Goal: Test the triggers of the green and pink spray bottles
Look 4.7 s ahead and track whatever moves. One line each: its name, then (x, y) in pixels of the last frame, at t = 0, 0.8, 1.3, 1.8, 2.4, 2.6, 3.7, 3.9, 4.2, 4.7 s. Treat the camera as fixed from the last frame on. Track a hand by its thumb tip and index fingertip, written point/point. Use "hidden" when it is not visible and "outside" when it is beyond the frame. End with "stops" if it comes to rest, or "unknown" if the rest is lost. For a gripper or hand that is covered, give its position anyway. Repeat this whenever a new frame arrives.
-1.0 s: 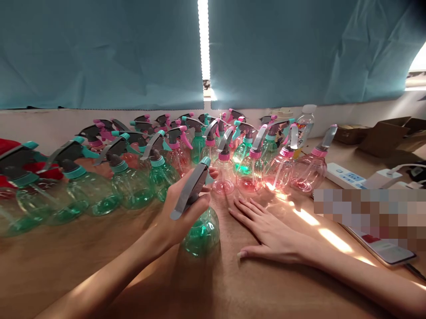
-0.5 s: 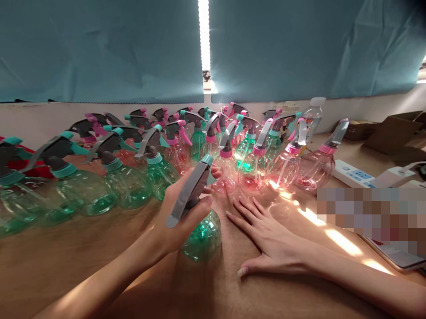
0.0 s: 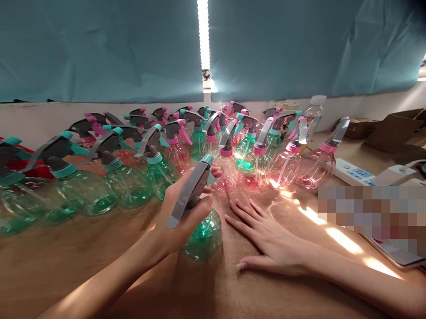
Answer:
left hand: (211, 196)/(221, 169) (213, 200)/(220, 170) (212, 196)/(221, 172) (208, 197)/(206, 200) (209, 193)/(217, 175) (209, 192)/(217, 176) (211, 193)/(217, 175) (210, 194)/(217, 176) (211, 193)/(218, 176) (212, 198)/(208, 199)

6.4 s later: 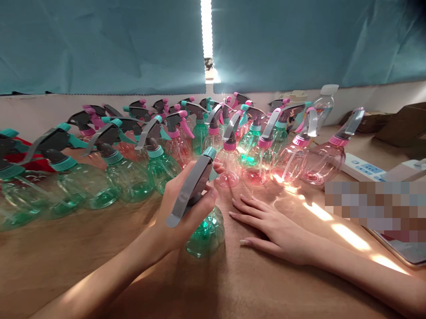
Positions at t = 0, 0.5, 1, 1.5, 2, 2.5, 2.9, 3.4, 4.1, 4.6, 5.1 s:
left hand: (215, 189)/(220, 176) (214, 190)/(221, 176) (215, 189)/(222, 175) (215, 190)/(222, 177) (213, 196)/(217, 192) (213, 191)/(219, 168) (214, 190)/(220, 169) (215, 189)/(221, 168) (214, 188)/(221, 172) (212, 194)/(219, 190) (212, 198)/(215, 195)

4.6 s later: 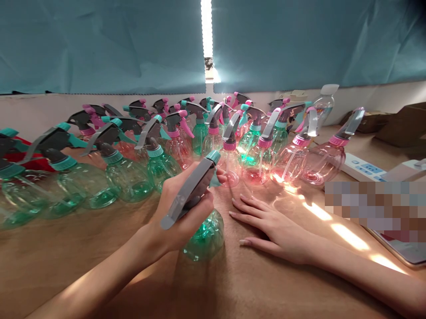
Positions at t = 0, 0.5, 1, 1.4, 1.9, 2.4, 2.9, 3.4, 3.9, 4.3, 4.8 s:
green spray bottle with grey and teal trigger: (200, 217) (201, 218) (203, 214) (202, 214) (202, 215) (203, 214) (203, 217) (203, 221) (202, 218) (202, 220) (188, 220)
left hand: (211, 194)/(219, 190) (211, 198)/(214, 195) (215, 194)/(218, 171) (216, 194)/(221, 170) (216, 193)/(220, 170) (215, 189)/(221, 168) (213, 195)/(200, 199) (212, 195)/(212, 193) (213, 189)/(217, 173) (215, 187)/(217, 176) (220, 196)/(209, 166)
right hand: (243, 247)/(229, 215) (243, 247)/(228, 215) (242, 247)/(228, 214) (243, 247)/(228, 214) (243, 247)/(228, 214) (243, 247)/(228, 214) (243, 247)/(229, 214) (243, 247)/(228, 214) (242, 247)/(230, 212) (231, 244)/(225, 204) (187, 241)/(193, 202)

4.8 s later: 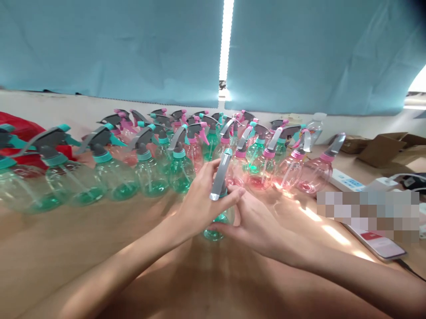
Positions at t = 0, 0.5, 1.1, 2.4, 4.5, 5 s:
green spray bottle with grey and teal trigger: (220, 202) (208, 173) (205, 165) (219, 155) stops
pink spray bottle with grey and pink trigger: (240, 161) (240, 161) (240, 161) (241, 166) hidden (230, 194)
left hand: (240, 188)/(230, 166) (181, 218)/(185, 207) (194, 228)/(203, 218) (233, 184)/(229, 179) unknown
right hand: (210, 225)/(214, 195) (206, 184)/(214, 170) (204, 173)/(210, 157) (234, 169)/(244, 165) (259, 237)/(245, 205) unknown

